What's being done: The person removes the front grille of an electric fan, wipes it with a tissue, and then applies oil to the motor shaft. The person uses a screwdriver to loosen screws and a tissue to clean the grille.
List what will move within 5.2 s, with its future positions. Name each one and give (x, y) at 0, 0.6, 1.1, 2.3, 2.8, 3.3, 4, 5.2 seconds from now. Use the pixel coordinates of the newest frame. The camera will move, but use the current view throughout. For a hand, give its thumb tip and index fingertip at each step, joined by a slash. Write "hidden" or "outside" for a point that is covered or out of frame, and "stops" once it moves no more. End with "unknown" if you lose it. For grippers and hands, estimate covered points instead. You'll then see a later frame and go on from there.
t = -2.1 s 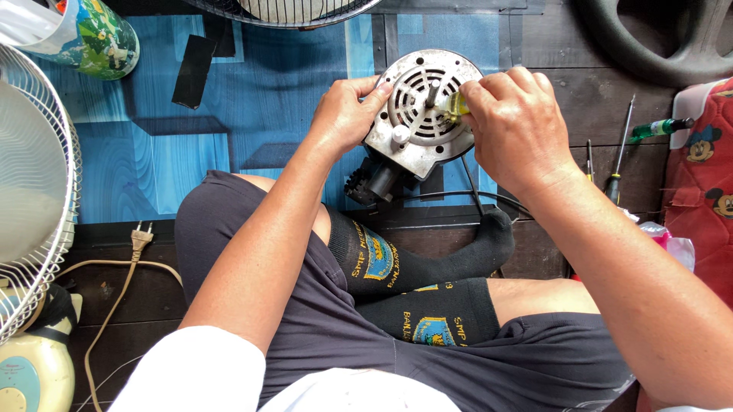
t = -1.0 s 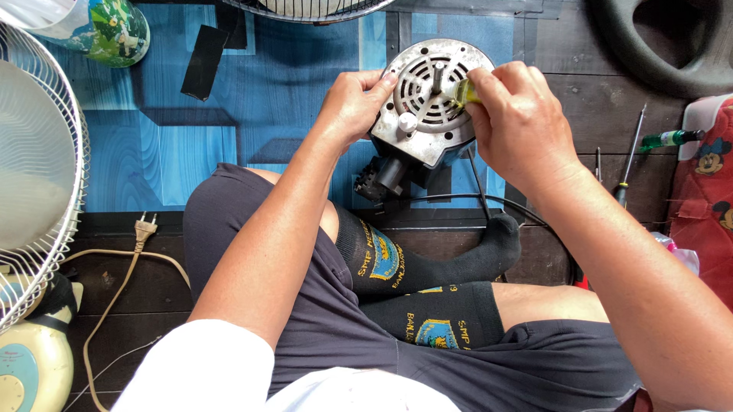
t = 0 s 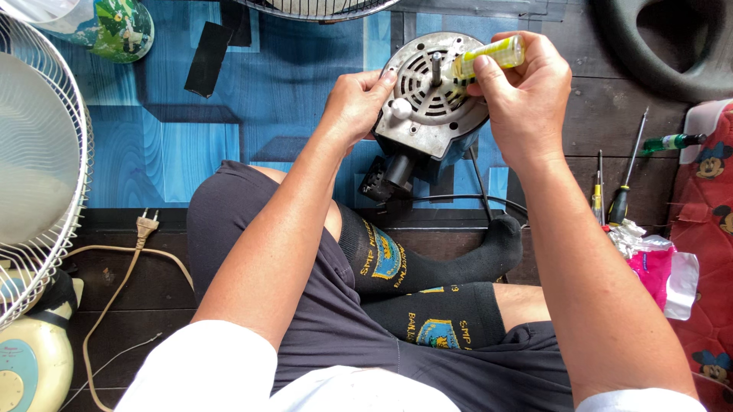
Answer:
small yellow oil bottle: (488, 58) (486, 68) (516, 110) (659, 191) (638, 171) (566, 135) (507, 97) (515, 100)
small white bottle cap: (401, 109) (401, 109) (401, 109) (581, 193) (574, 193) (566, 185) (556, 175) (556, 175)
round silver fan motor: (433, 94) (433, 96) (457, 126) (487, 151) (487, 151) (487, 151) (441, 121) (460, 125)
left hand: (392, 73)/(401, 86) (392, 78)/(395, 82) (417, 104)/(409, 84) (558, 191)/(546, 180) (557, 201)/(551, 181) (473, 135)/(475, 108) (411, 84)/(403, 89) (429, 87)/(415, 101)
right hand: (482, 57)/(493, 40) (478, 62)/(491, 53) (518, 108)/(525, 90) (677, 193)/(664, 178) (661, 173)/(654, 161) (577, 132)/(592, 112) (502, 93)/(530, 60) (511, 96)/(524, 80)

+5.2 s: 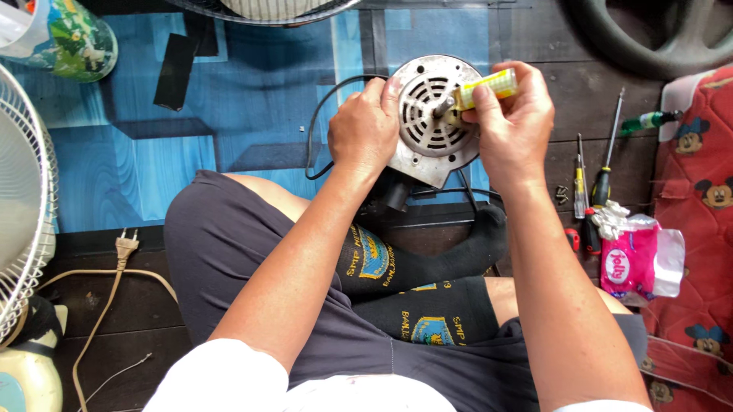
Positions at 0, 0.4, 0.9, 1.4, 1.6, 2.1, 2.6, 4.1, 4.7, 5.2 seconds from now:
small yellow oil bottle: (484, 89) (489, 95) (506, 97) (467, 81) (457, 79) (457, 80) (457, 79) (461, 75) stops
round silver fan motor: (434, 118) (434, 120) (463, 123) (425, 111) (420, 108) (420, 108) (419, 107) stops
left hand: (396, 81)/(385, 96) (400, 82)/(388, 86) (481, 114)/(479, 107) (420, 88)/(418, 80) (414, 83)/(411, 74) (413, 83)/(412, 75) (413, 84)/(411, 74) (419, 86)/(411, 77) stops
right hand: (479, 85)/(493, 67) (488, 85)/(503, 67) (498, 95)/(516, 77) (460, 80)/(486, 58) (448, 78)/(474, 56) (449, 74)/(470, 59) (446, 77)/(469, 60) (450, 70)/(469, 55) (446, 75)/(468, 56) (446, 72)/(465, 63)

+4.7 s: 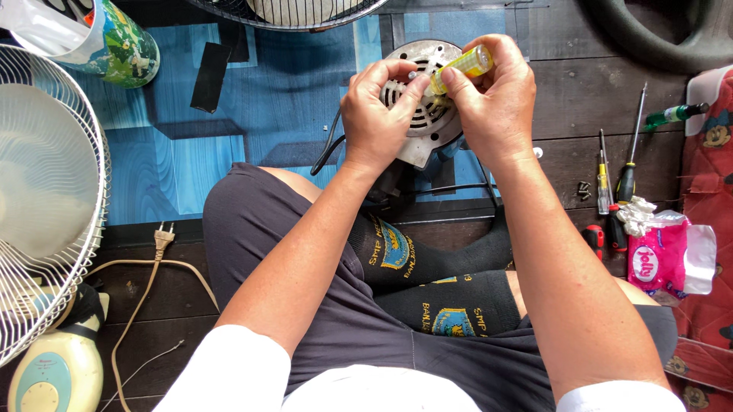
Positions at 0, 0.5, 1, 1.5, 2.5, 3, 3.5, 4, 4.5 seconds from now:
small yellow oil bottle: (460, 70) (459, 68) (459, 68) (460, 70) (463, 74) (471, 77) (468, 75) (473, 74) (520, 89)
round silver fan motor: (426, 101) (425, 98) (425, 98) (426, 99) (428, 101) (432, 100) (433, 98) (436, 99) (451, 108)
left hand: (422, 80)/(411, 71) (422, 77)/(409, 72) (419, 77)/(409, 72) (419, 76)/(410, 71) (421, 79)/(413, 71) (425, 77)/(418, 70) (424, 75)/(421, 67) (426, 77)/(423, 67) (447, 92)/(445, 81)
right hand: (445, 70)/(466, 52) (445, 67)/(463, 59) (446, 63)/(462, 59) (447, 64)/(464, 60) (451, 66)/(467, 63) (457, 69)/(476, 63) (455, 67)/(475, 62) (460, 66)/(477, 63) (530, 80)/(546, 66)

